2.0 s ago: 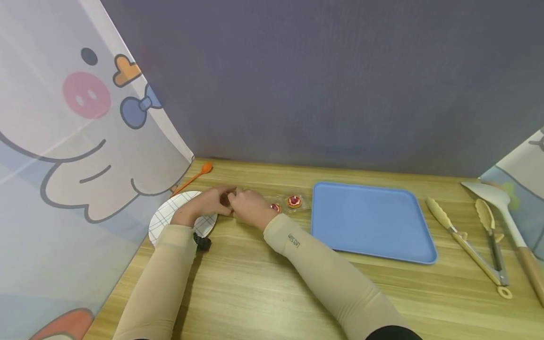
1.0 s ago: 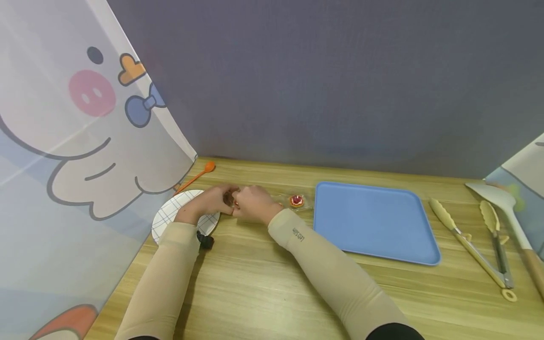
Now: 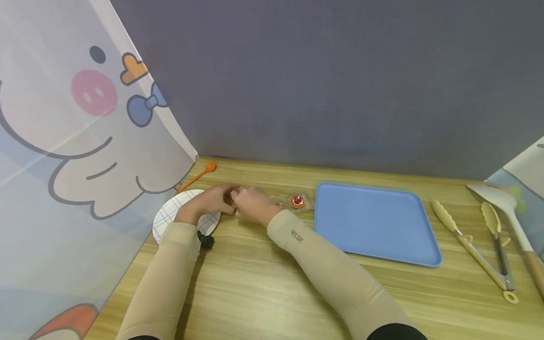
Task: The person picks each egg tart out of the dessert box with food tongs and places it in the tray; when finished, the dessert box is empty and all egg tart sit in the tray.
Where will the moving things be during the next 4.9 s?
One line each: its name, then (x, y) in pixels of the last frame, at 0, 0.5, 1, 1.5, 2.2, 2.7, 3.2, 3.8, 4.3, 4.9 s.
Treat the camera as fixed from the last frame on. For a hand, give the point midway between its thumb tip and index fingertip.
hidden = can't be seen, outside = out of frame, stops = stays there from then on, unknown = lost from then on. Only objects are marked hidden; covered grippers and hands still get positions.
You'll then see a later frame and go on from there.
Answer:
clear plastic dessert box lid: (233, 199) (232, 198) (235, 199) (238, 197) (253, 178) (247, 213) (244, 243) (244, 244) (246, 249) (249, 247)
right hand: (234, 206) (235, 207) (231, 204) (232, 199) (246, 170) (250, 201) (246, 236) (250, 241) (256, 251) (271, 248)

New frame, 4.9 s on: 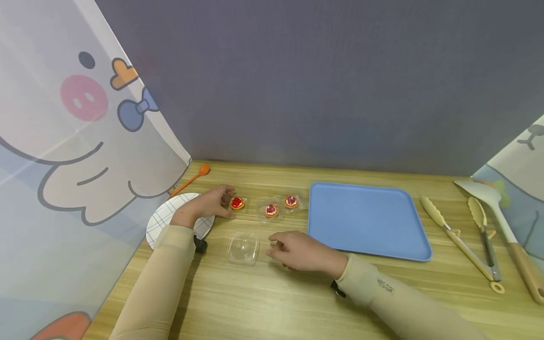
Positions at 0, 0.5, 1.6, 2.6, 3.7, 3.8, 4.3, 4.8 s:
red-topped egg tart in clear box base: (237, 204) (225, 200) stops
left hand: (232, 203) (228, 199) (259, 212) stops
right hand: (266, 248) (276, 220) (262, 215) (259, 211) stops

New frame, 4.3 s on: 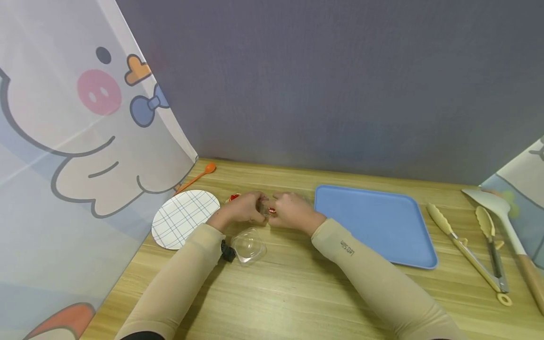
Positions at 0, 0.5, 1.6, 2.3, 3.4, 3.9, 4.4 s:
clear plastic dessert box lid: (269, 210) (268, 209) (271, 206) (272, 200) (272, 187) (277, 182) (283, 235)
right hand: (263, 214) (262, 214) (262, 210) (263, 202) (265, 178) (272, 172) (276, 222)

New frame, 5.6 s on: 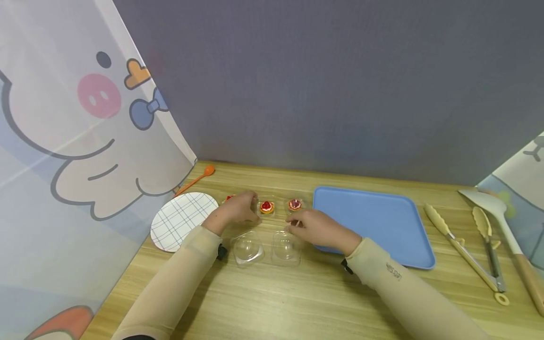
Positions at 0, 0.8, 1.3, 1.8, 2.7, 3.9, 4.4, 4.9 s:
clear plastic dessert box lid: (295, 204) (295, 204) (294, 203) (294, 204) (294, 204) (295, 204) (298, 197) (298, 192)
left hand: (257, 211) (277, 205) (285, 208) (289, 212) (291, 207) stops
right hand: (286, 229) (299, 201) (293, 206) (292, 208) (293, 209) (295, 209) (295, 200) (300, 191)

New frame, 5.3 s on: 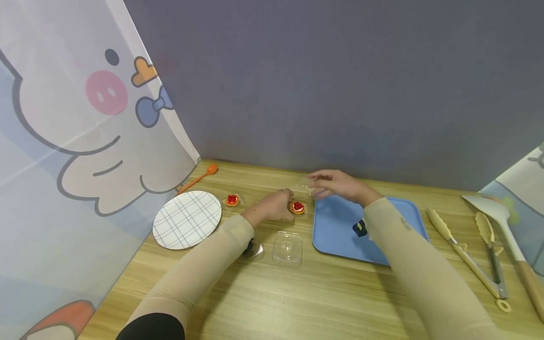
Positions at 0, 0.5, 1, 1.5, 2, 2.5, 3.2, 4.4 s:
clear plastic dessert box lid: (309, 186) (293, 242) (264, 282) stops
left hand: (293, 209) (294, 209) (294, 210) (292, 208) (284, 204) (252, 195) (223, 199) (223, 204)
right hand: (310, 181) (284, 231) (263, 284) (266, 274) (288, 273) (345, 254) (434, 228) (480, 246)

